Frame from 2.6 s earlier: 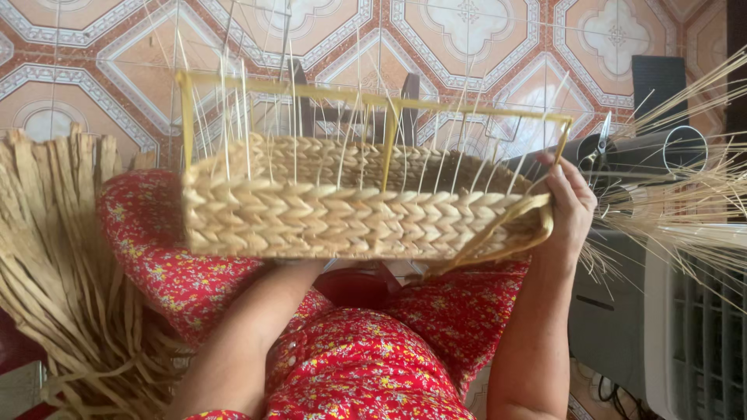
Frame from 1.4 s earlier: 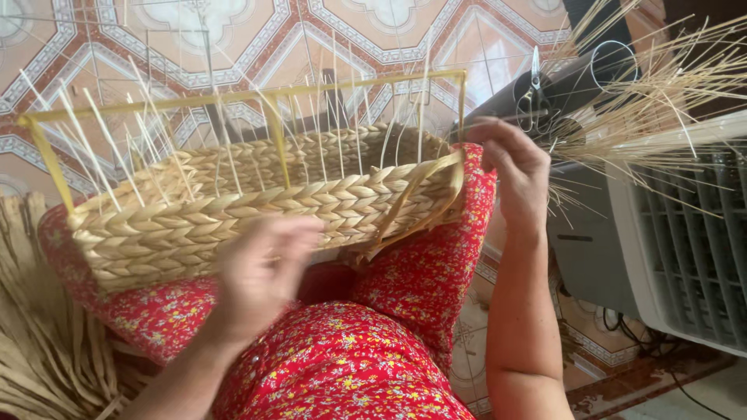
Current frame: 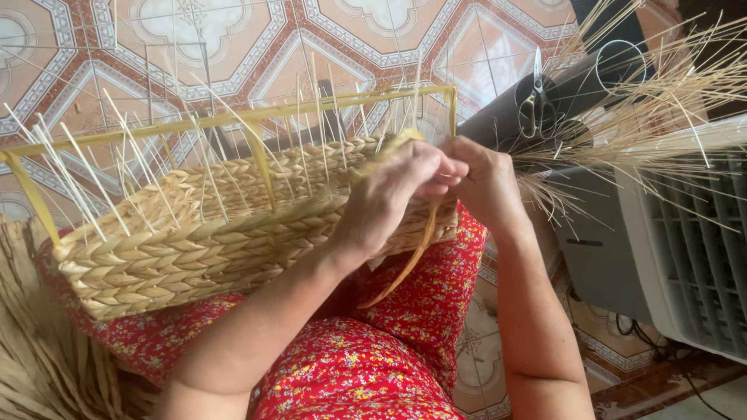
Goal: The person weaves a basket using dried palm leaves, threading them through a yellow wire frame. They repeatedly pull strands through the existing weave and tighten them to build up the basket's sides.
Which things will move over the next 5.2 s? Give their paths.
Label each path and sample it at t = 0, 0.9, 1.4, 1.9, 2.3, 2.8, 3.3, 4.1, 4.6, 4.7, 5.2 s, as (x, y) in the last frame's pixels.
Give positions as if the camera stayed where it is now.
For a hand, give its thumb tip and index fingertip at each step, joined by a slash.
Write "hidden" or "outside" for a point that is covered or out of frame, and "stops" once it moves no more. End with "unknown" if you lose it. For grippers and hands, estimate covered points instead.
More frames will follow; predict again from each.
woven basket with yellow wire frame: (259, 212) (281, 205) (281, 205) (281, 205) (281, 205) (271, 213) stops
tan dried palm strand: (414, 251) (403, 257) (403, 257) (403, 257) (403, 257) (403, 257) (403, 257) hidden hidden hidden (445, 122)
long dried palm strand: hidden hidden hidden outside (265, 273) (268, 260) (277, 270) (299, 260) (263, 255) (258, 257) (234, 270)
left hand: (435, 151)/(456, 164) (137, 304)/(142, 290) (56, 319)/(47, 321) outside/(3, 303) (154, 336)/(150, 313) (427, 266)/(429, 224) (446, 181)/(442, 172) (438, 189)/(440, 165) (409, 201)/(405, 201) (410, 192)/(407, 192) (424, 154)/(427, 158)
right hand: (443, 164)/(438, 160) (493, 143)/(494, 135) (498, 160)/(496, 164) (524, 172)/(525, 172) (474, 288)/(480, 236) (437, 246)/(441, 238) (459, 176)/(465, 174) (451, 156)/(450, 157) (467, 168)/(460, 157) (439, 186)/(434, 166) (443, 164)/(444, 158)

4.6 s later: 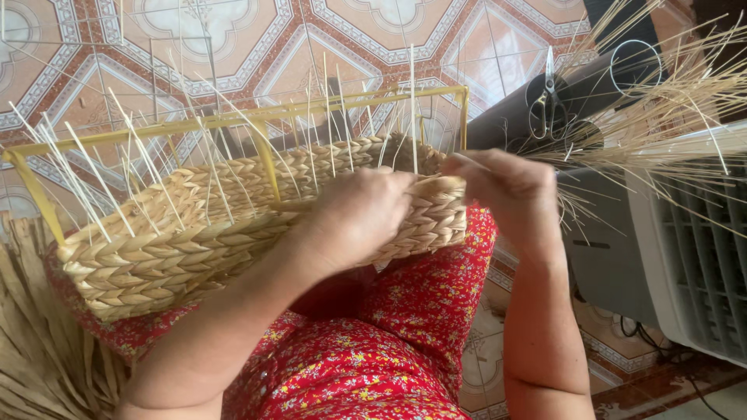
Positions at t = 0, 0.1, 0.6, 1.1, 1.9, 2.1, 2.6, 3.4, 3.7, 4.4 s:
woven basket with yellow wire frame: (259, 212) (263, 213) (261, 214) (264, 211) (267, 209) (268, 209) (271, 208) (271, 213) stops
tan dried palm strand: hidden hidden (438, 123) (388, 194) hidden hidden hidden hidden hidden hidden
long dried palm strand: (251, 257) (246, 259) (222, 272) (382, 210) (225, 208) (235, 184) (269, 75) (382, 200) (388, 227) (232, 224)
left hand: (401, 203)/(397, 203) (401, 194)/(398, 194) (416, 156)/(420, 159) (377, 191)/(375, 182) (392, 164)/(382, 150) (411, 182)/(391, 182) (400, 146)/(417, 163) (356, 213)/(350, 213) (371, 265)/(362, 255) (386, 236)/(378, 200)
right hand: (459, 170)/(452, 159) (430, 188)/(425, 168) (436, 165)/(437, 159) (423, 168)/(423, 168) (405, 192)/(402, 176) (408, 182)/(412, 171) (424, 168)/(418, 167) (410, 179)/(412, 172) stops

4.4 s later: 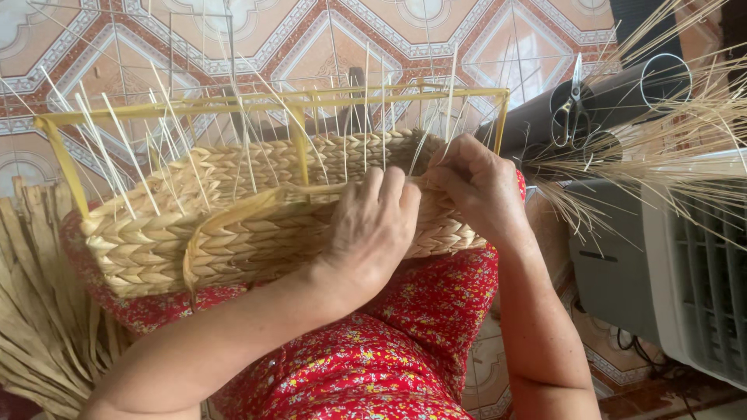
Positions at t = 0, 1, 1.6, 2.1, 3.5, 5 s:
long dried palm strand: (251, 204) (335, 184) (282, 153) (215, 215) (375, 215) (209, 213)
left hand: (403, 229)/(399, 191) (419, 157)/(414, 175) (378, 192)/(378, 158) (372, 169)/(364, 149) (390, 256)/(382, 230) (373, 187)/(354, 172)
right hand: (433, 170)/(439, 168) (432, 177)/(433, 171) (411, 173)/(406, 168) (392, 186)/(396, 160) (410, 157)/(418, 156) (392, 184)/(388, 169)

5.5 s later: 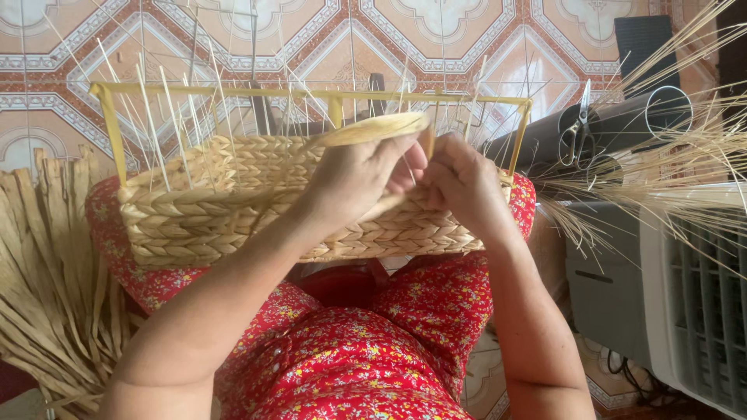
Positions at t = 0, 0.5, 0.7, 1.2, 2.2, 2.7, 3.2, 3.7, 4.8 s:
long dried palm strand: (356, 132) (366, 188) (364, 187) (376, 183) (375, 216) (389, 206) (345, 170) (298, 132) (270, 238)
left hand: (413, 137)/(429, 137) (358, 195)/(343, 171) (361, 197)/(340, 170) (374, 176)/(363, 164) (364, 189)/(355, 180) (379, 213)/(371, 182) (341, 192)/(336, 194) (385, 155)/(384, 166) (333, 200)/(336, 190)
right hand: (426, 163)/(423, 163) (412, 173)/(415, 165) (410, 169)/(416, 163) (391, 191)/(390, 173) (398, 187)/(393, 177) (401, 174)/(404, 164) (378, 200)/(375, 181) (402, 177)/(401, 164) (409, 167)/(412, 162)

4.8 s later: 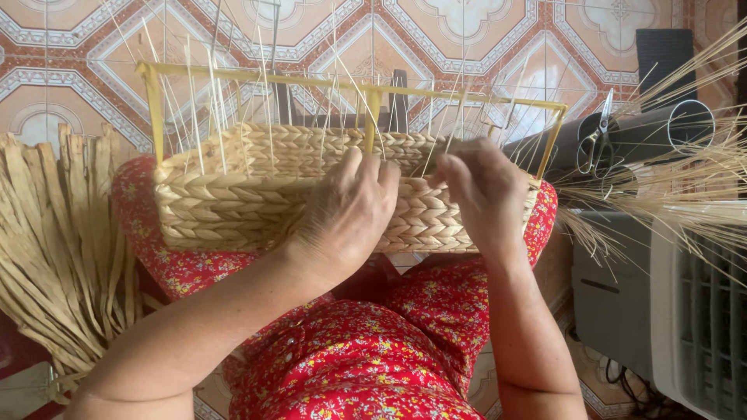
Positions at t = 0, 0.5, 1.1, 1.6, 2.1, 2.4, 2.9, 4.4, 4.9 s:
long dried palm strand: (286, 228) (332, 145) (330, 202) (328, 247) (325, 255) (325, 255) (325, 255) hidden hidden
long dried palm strand: hidden hidden hidden hidden hidden hidden hidden (188, 229) (232, 261)
left hand: (354, 194)/(358, 184) (421, 219)/(386, 208) (407, 202)/(413, 179) (325, 189)/(313, 193) (74, 207)/(70, 205) (88, 220)/(87, 220) unknown
right hand: (433, 165)/(437, 160) (398, 172)/(403, 159) (399, 175)/(395, 174) (396, 164)/(398, 159) (494, 195)/(486, 191) (489, 194)/(482, 192) (471, 204)/(468, 187) (408, 212)/(415, 204) (410, 163)/(408, 161)

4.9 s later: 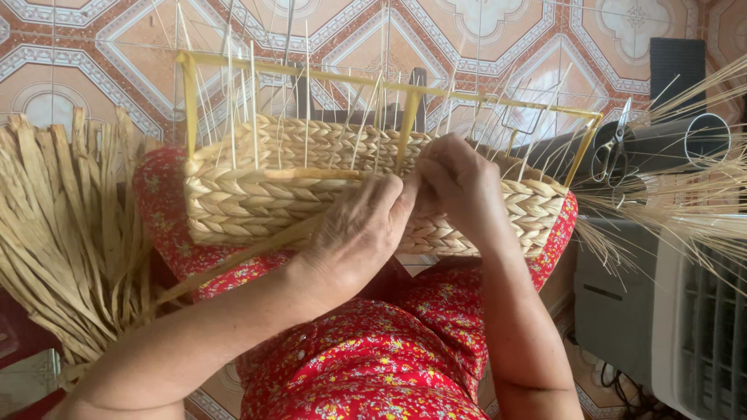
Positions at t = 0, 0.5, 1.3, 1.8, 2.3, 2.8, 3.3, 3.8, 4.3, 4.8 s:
long dried palm strand: (251, 253) (300, 233) (341, 219) (358, 215) (358, 215) (252, 173) (154, 119) (178, 103) (194, 155) (182, 151)
left hand: (392, 206)/(407, 178) (333, 141)/(316, 151) (386, 149)/(402, 126) (361, 170)/(360, 163) (219, 146)/(242, 148) (375, 241)/(369, 184) (364, 184)/(350, 172) (382, 147)/(403, 157) (329, 178)/(315, 161) (350, 163)/(348, 167)
right hand: (430, 162)/(429, 160) (403, 173)/(405, 164) (405, 159)/(402, 163) (447, 163)/(437, 145) (528, 191)/(524, 179) (431, 177)/(421, 162) (381, 171)/(383, 159) (403, 164)/(397, 153) (393, 165)/(398, 160) (366, 185)/(367, 172)

